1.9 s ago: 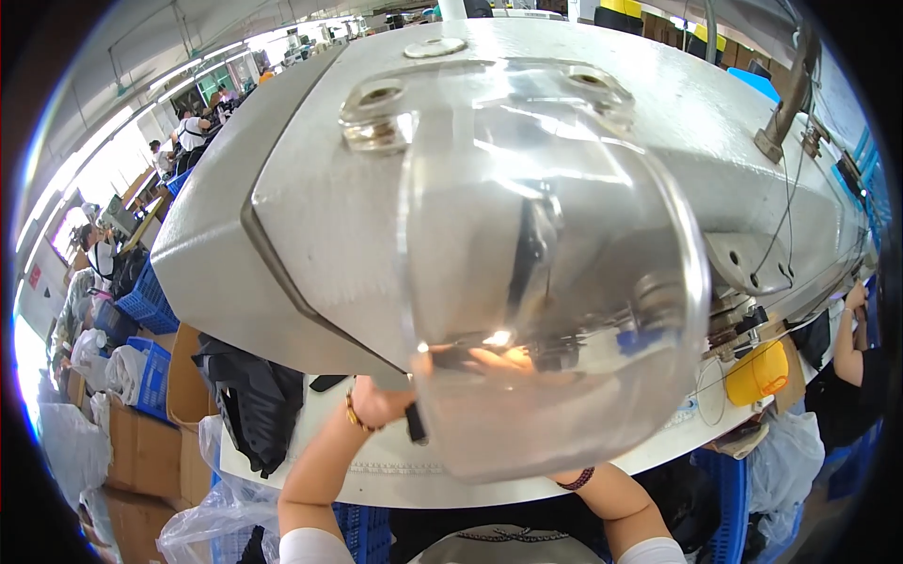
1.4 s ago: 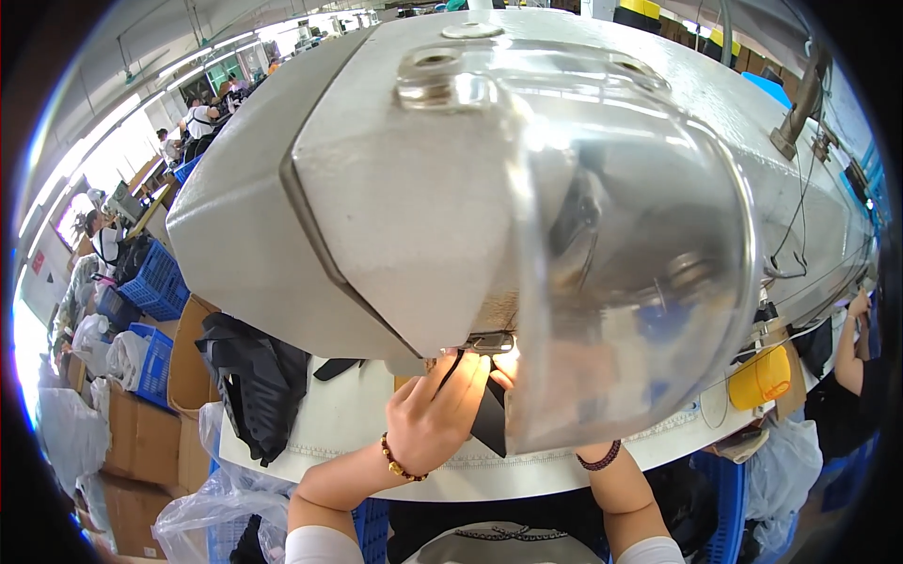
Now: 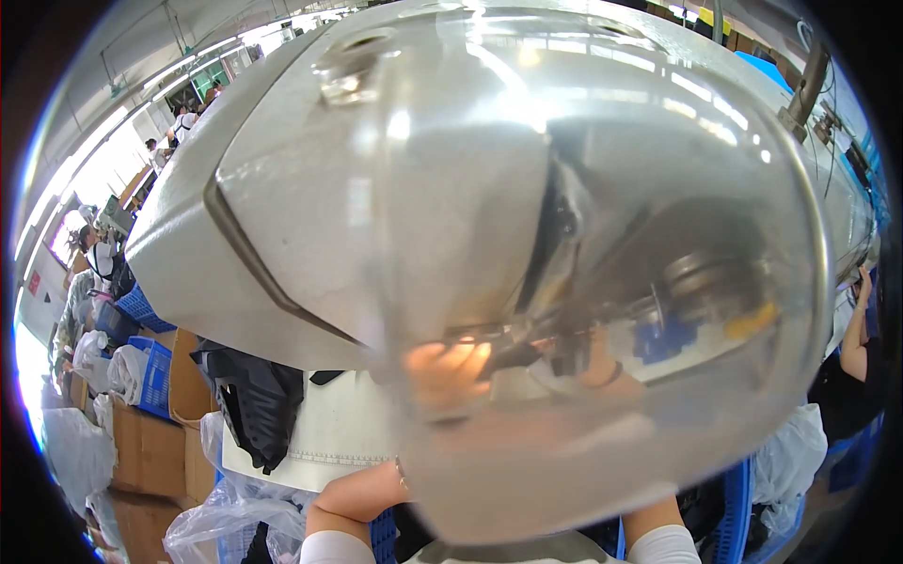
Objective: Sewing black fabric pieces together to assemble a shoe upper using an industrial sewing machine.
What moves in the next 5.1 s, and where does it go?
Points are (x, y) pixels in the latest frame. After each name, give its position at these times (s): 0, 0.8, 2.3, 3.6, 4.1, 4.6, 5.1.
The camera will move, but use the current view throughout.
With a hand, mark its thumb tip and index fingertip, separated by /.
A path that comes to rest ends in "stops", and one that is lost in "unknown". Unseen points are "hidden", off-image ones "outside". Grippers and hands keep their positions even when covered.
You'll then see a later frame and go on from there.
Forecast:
black fabric shoe upper: hidden hidden (477, 375) (505, 384) (490, 394) (472, 410) (503, 429)
left hand: (487, 412)/(471, 385) (460, 394)/(456, 371) (490, 403)/(492, 379) (474, 391)/(493, 373) (455, 402)/(480, 384) (447, 394)/(470, 380) (440, 415)/(460, 407)
right hand: (522, 369)/(518, 351) (537, 373)/(531, 356) (542, 366)/(537, 348) (545, 389)/(538, 377) (522, 417)/(521, 405) (511, 404)/(506, 385) (518, 414)/(527, 369)

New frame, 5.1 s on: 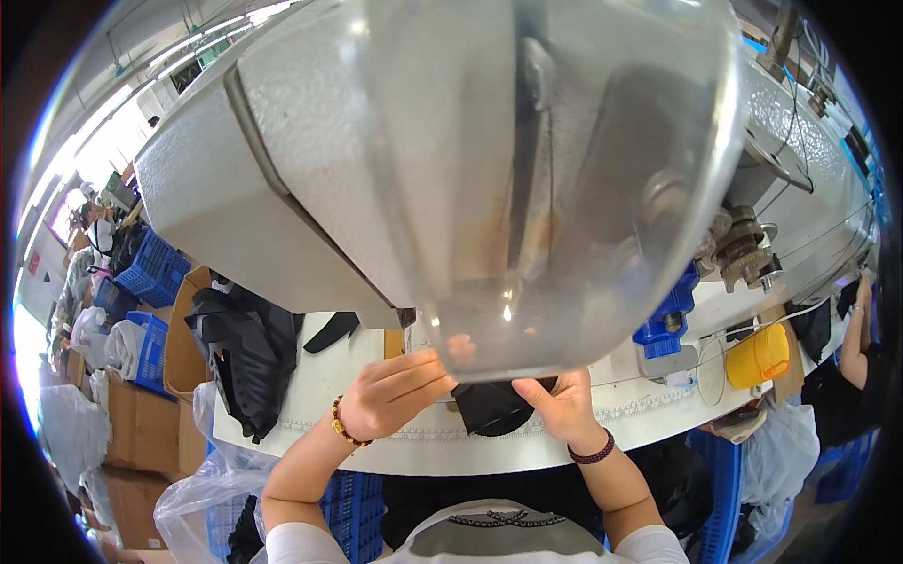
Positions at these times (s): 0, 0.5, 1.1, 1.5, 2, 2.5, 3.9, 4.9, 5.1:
black fabric shoe upper: (494, 399) (483, 375) (483, 371) (481, 363) hidden hidden (628, 382) (298, 447) (264, 417)
left hand: (430, 382)/(451, 373) (447, 385)/(454, 378) (433, 360)/(452, 352) (437, 344)/(451, 331) (427, 346)/(446, 336) (445, 353)/(448, 342) (491, 378)/(570, 346) (225, 487)/(263, 454) (235, 445)/(246, 430)
right hand: (510, 385)/(521, 339) (510, 390)/(518, 361) (522, 365)/(523, 347) (523, 340)/(522, 319) (516, 334)/(510, 317) (512, 350)/(505, 332) (672, 424)/(671, 418) (395, 419)/(389, 415) (311, 424)/(317, 422)

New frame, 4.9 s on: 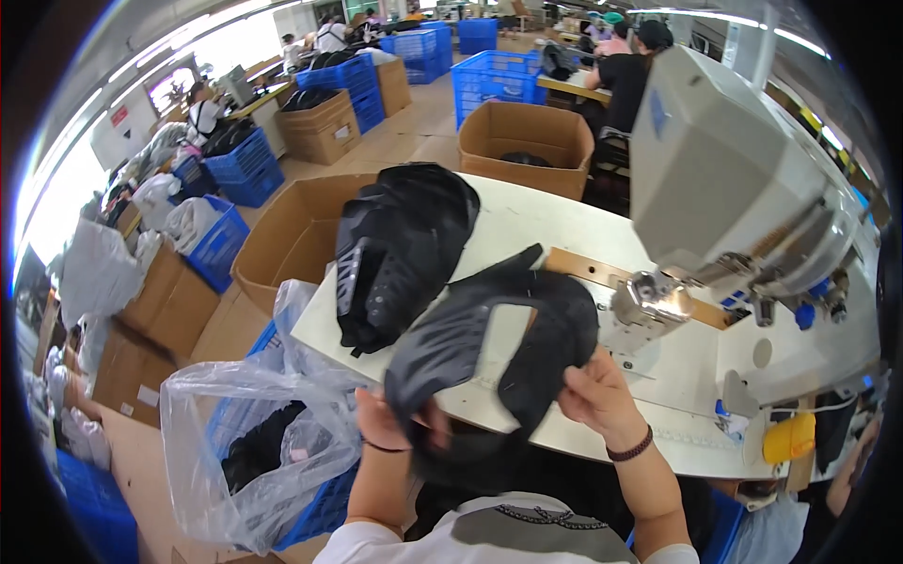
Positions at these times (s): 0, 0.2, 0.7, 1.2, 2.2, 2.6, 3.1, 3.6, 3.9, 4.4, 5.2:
black fabric shoe upper: (487, 360) (372, 327) (491, 249) stops
black fabric shoe upper: hidden hidden hidden hidden (747, 423) (617, 351) (628, 354) (630, 354) (622, 356) (615, 357) (617, 349)
small black fabric strip: (505, 266) (505, 266) (505, 266) (505, 266) (516, 272) (571, 313) (572, 314) (570, 311) (569, 294) (571, 285) (571, 292)
left hand: (324, 385)/(410, 361) (320, 350)/(335, 341) (315, 258)/(304, 250) (504, 254)/(501, 236) (508, 240)/(508, 228) (600, 338)/(619, 315) (616, 343)/(640, 325) (620, 340)/(645, 323) (620, 334)/(645, 314) (605, 336)/(635, 314) (613, 314)/(634, 305)
right hand: (567, 367)/(557, 363) (441, 356)/(444, 356) (514, 342)/(512, 314) (759, 472)/(756, 466) (724, 473)/(741, 447) (647, 364)/(650, 345) (641, 382)/(641, 358) (642, 377)/(644, 344) (630, 387)/(629, 361) (635, 376)/(637, 372) (647, 367)/(651, 327)

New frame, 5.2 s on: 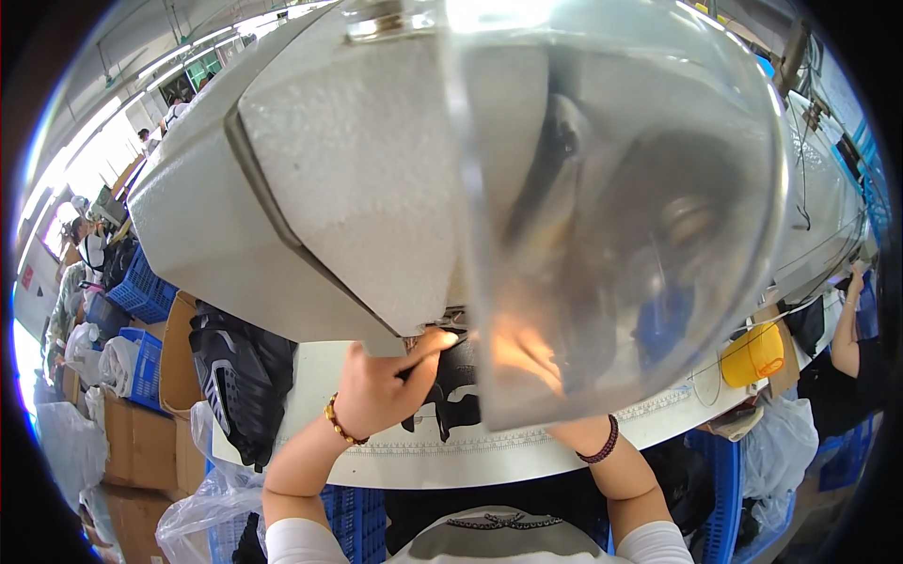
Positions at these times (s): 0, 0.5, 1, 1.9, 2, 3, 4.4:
black fabric shoe upper: (454, 392) (470, 391) (484, 381) (455, 382) (457, 390) (479, 386) (465, 367)
small black fabric strip: (337, 386) (338, 392) (362, 422) hidden hidden hidden hidden
left hand: (428, 360)/(446, 344) (432, 380)/(451, 354) (456, 369)/(467, 347) (456, 403)/(462, 366) (453, 404)/(458, 366) (452, 389)/(473, 364) (466, 416)/(478, 385)
right hand: (515, 383)/(494, 346) (521, 382)/(508, 350) (521, 354)/(515, 340) (503, 403)/(509, 367) (498, 405)/(504, 367) (503, 394)/(507, 364) (502, 404)/(505, 387)

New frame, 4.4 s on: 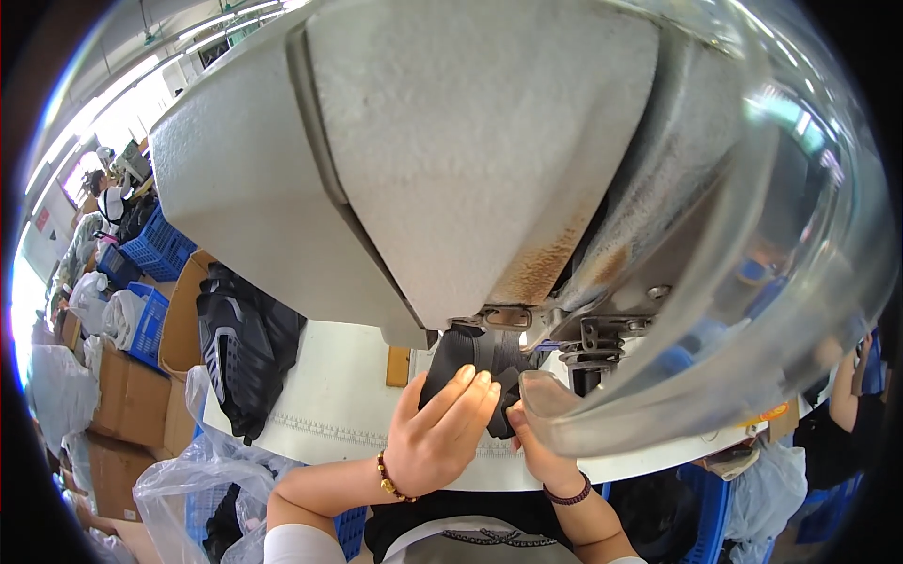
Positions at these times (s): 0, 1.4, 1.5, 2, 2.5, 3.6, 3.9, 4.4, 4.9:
black fabric shoe upper: (477, 369) (440, 363) (450, 352) (459, 348) (484, 373) (504, 371) (487, 385) (488, 381) (515, 375)
left hand: (471, 419)/(488, 389) (469, 403)/(484, 386) (472, 405)/(486, 384) (482, 389)/(498, 356) (468, 380)/(489, 346) (476, 369)/(488, 348) (452, 370)/(482, 343) (456, 356)/(462, 340) (462, 371)/(471, 356)
right hand: (508, 412)/(515, 394) (521, 393)/(522, 359) (522, 394)/(523, 360) (522, 383)/(524, 360) (505, 396)/(503, 369) (539, 359)/(543, 341) (538, 384)/(537, 367) (534, 390)/(530, 372) (522, 394)/(515, 370)

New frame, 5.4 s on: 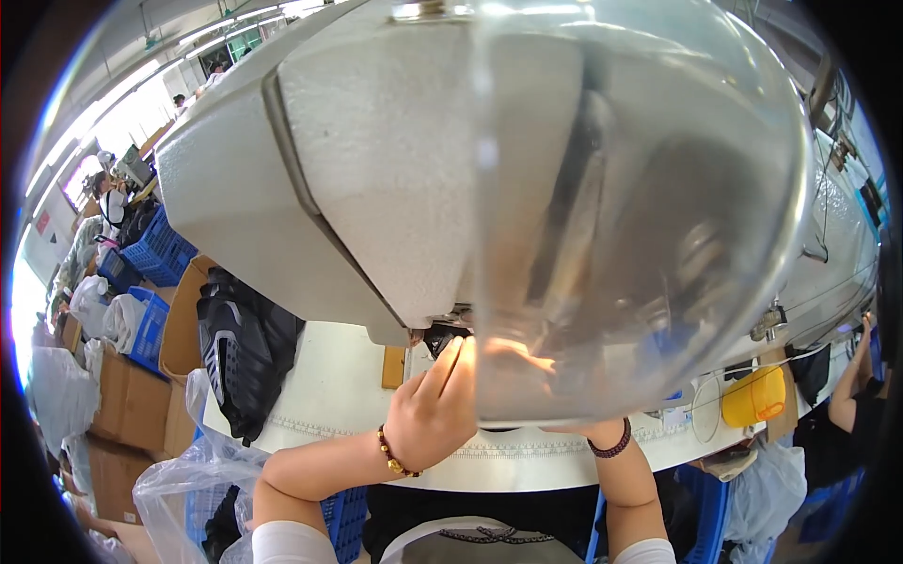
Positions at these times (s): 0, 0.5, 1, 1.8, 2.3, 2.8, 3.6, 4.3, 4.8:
black fabric shoe upper: (451, 343) (478, 387) (478, 390) (468, 393) (441, 354) (454, 371) (476, 400) (438, 389) hidden
left hand: (465, 381)/(480, 359) (448, 370)/(466, 347) (458, 368)/(467, 346) (460, 367)/(467, 346) (448, 354)/(436, 331) (438, 365)/(443, 348) (444, 366)/(455, 353) (402, 325)/(416, 302) (452, 403)/(468, 378)
right hand: (527, 378)/(515, 359) (507, 389)/(504, 353) (485, 397)/(508, 347) (500, 400)/(507, 362) (511, 347)/(510, 323) (526, 367)/(527, 351) (517, 300)/(511, 309) (486, 394)/(474, 363) (530, 393)/(521, 374)

